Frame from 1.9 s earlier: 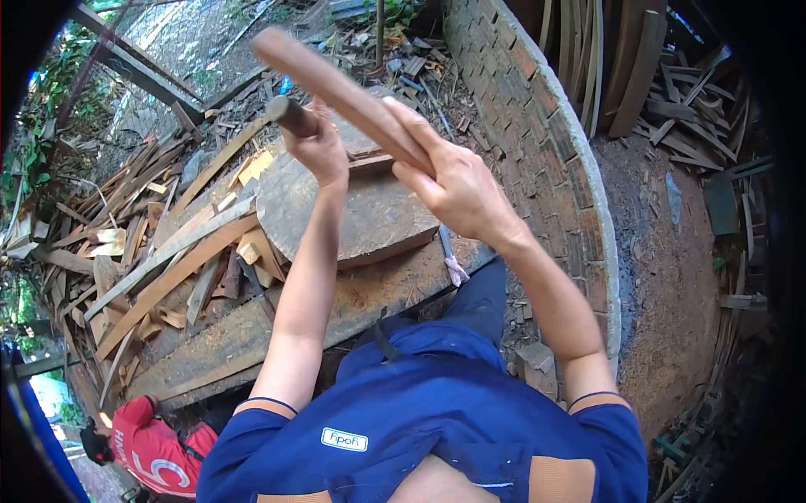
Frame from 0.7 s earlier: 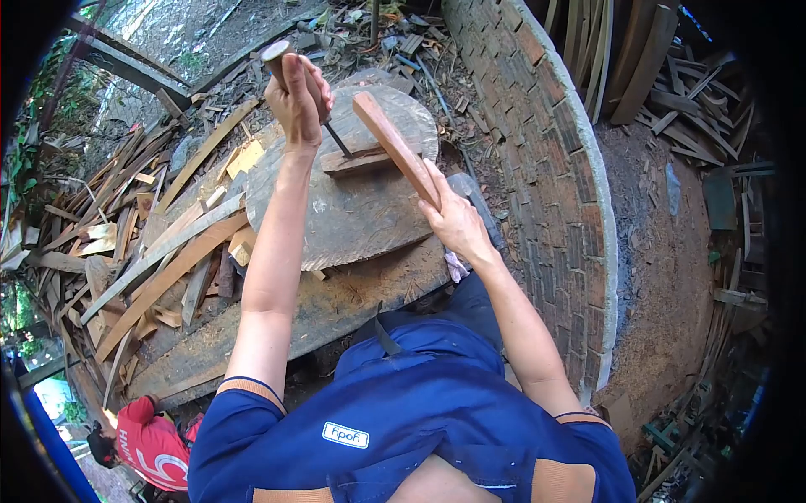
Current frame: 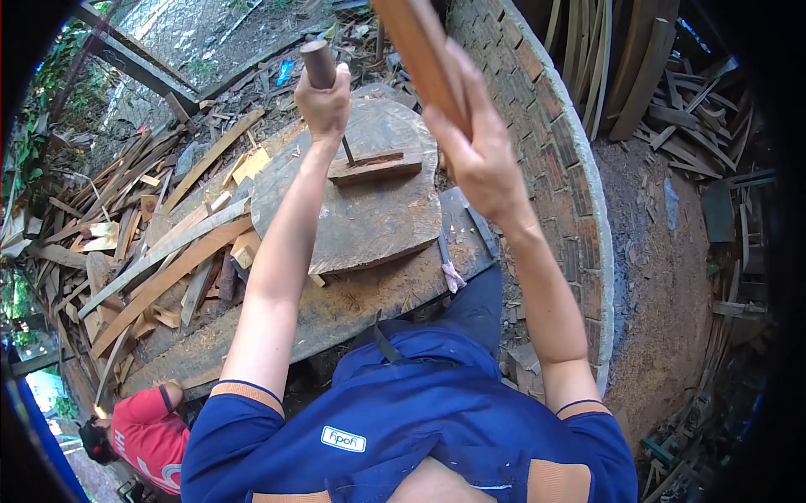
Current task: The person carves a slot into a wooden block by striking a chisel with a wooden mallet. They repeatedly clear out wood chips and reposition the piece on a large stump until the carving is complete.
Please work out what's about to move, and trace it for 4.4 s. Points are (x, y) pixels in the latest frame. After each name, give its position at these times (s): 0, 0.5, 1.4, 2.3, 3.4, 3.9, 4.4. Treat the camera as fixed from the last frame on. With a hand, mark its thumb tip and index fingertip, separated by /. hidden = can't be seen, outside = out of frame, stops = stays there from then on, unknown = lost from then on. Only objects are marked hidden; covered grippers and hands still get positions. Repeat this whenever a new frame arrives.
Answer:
wooden-handled chisel: (330, 101) (331, 112) (288, 145) (320, 124) (343, 117) (345, 112) (289, 157)
long wooden mallet stick: (428, 60) (346, 77) (404, 173) (403, 173) (404, 68) (404, 163) (401, 174)
left hand: (342, 65)/(334, 76) (340, 72)/(333, 77) (258, 121)/(260, 131) (338, 89)/(328, 103) (367, 101)/(356, 90) (374, 92)/(361, 92) (258, 130)/(261, 142)
right hand: (427, 120)/(446, 57) (406, 133)/(397, 69) (427, 226)/(437, 184) (424, 225)/(433, 184) (420, 122)/(418, 41) (430, 212)/(435, 170) (425, 224)/(434, 181)

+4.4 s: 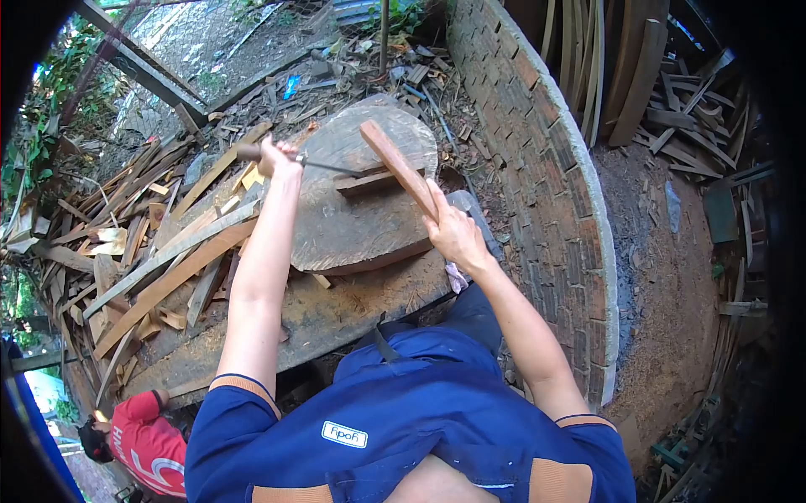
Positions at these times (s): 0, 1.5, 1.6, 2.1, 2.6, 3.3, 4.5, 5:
wooden-handled chisel: (297, 160) (360, 113) (364, 112) (320, 120) (293, 152) (333, 118) (310, 131) (326, 127)
long wooden mallet stick: (403, 172) (377, 53) (426, 58) (420, 152) (413, 167) (406, 116) (410, 165) (408, 166)
left hand: (269, 134)/(271, 145) (383, 93)/(371, 86) (385, 98)/(373, 90) (328, 91)/(318, 95) (268, 123)/(266, 133) (346, 87)/(335, 93) (301, 96)/(297, 104) (319, 89)/(312, 99)
right hand: (426, 219)/(434, 178) (427, 104)/(420, 50) (416, 96)/(418, 35) (438, 196)/(446, 160) (435, 216)/(445, 176) (430, 173)/(440, 129) (426, 214)/(435, 176) (429, 214)/(437, 175)

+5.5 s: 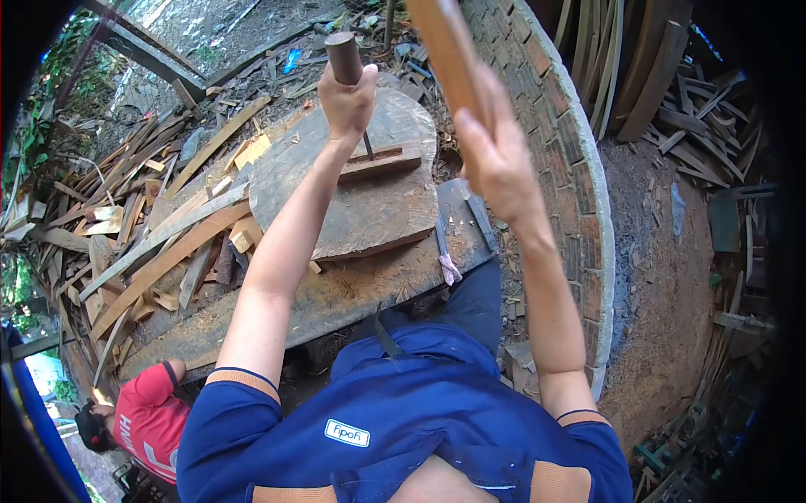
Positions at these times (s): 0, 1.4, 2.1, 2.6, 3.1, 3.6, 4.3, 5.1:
wooden-handled chisel: (355, 96) (344, 163) (328, 250) (339, 195) (302, 157) (316, 155) (331, 163) (345, 184)
long wooden mallet stick: (452, 60) (460, 188) (483, 198) (462, 199) (454, 183) (461, 189) (411, 166) (384, 144)
slotted wooden block: (378, 163) (387, 161) (388, 197) (390, 191) (376, 186) stops
left hand: (370, 68)/(358, 73) (356, 178)/(350, 151) (351, 196)/(372, 214) (355, 201)/(346, 176) (267, 113)/(282, 120) (259, 153)/(286, 132) (298, 141)/(302, 150) (332, 172)/(326, 178)
right hand: (463, 114)/(477, 66) (460, 238)/(473, 215) (483, 252)/(502, 227) (464, 255)/(479, 230) (454, 237)/(471, 214) (458, 242)/(473, 223) (434, 222)/(447, 181) (419, 193)/(418, 162)

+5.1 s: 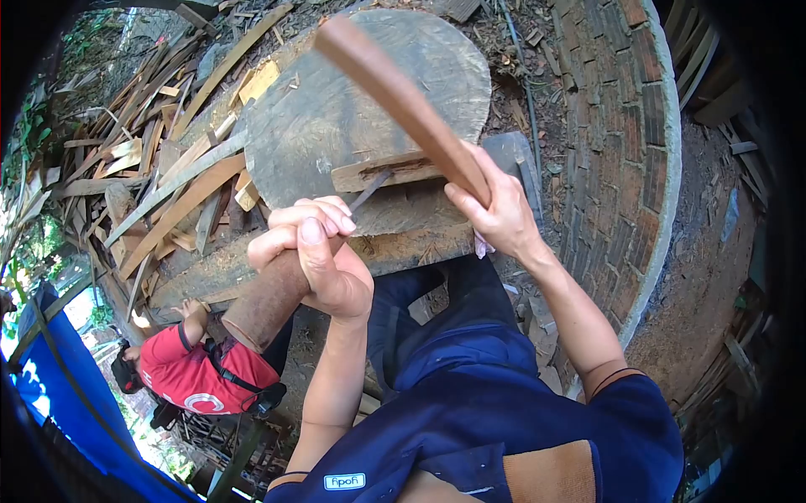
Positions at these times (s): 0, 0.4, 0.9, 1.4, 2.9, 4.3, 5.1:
wooden-handled chisel: (321, 244) (305, 246) (308, 224) (306, 229) (296, 94) (291, 114) (294, 133)
long wooden mallet stick: (409, 109) (408, 107) (409, 104) (407, 104) (400, 41) (420, 17) (407, 28)
slotted wooden block: (393, 170) (393, 170) (393, 170) (393, 170) (393, 170) (393, 170) (397, 85)
left hand: (298, 228)/(292, 235) (272, 238)/(282, 241) (255, 214)/(280, 223) (286, 219)/(276, 183) (314, 45)/(305, 63) (314, 64)/(305, 84) (233, 131)/(250, 138)
right hand: (452, 192)/(458, 140) (449, 190)/(460, 139) (451, 187)/(460, 135) (450, 187)/(458, 133) (451, 114)/(467, 84) (470, 95)/(475, 28) (448, 108)/(465, 72)

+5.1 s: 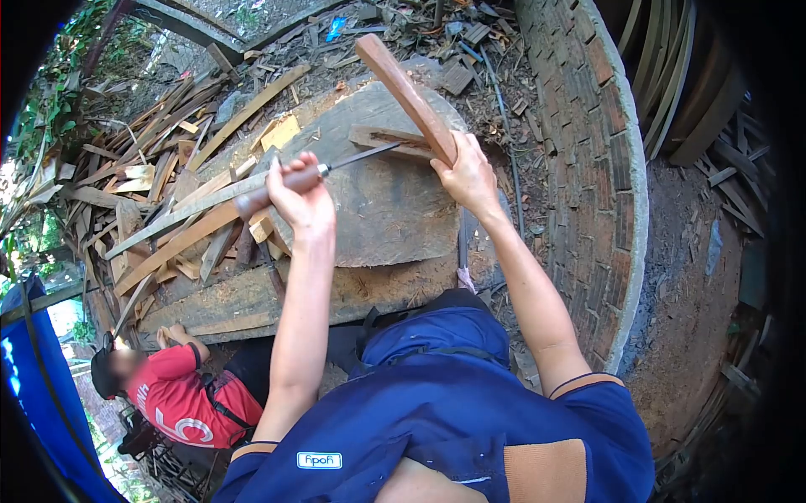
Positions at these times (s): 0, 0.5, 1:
wooden-handled chisel: (317, 172) (332, 111) (339, 117)
long wooden mallet stick: (408, 99) (403, 104) (417, 127)
slotted wooden block: (398, 143) (398, 142) (415, 157)
left hand: (271, 162)/(283, 170) (351, 85)/(343, 96) (344, 85)/(338, 99)
right hand: (435, 163)/(449, 135) (433, 161)/(448, 135) (434, 190)/(452, 158)

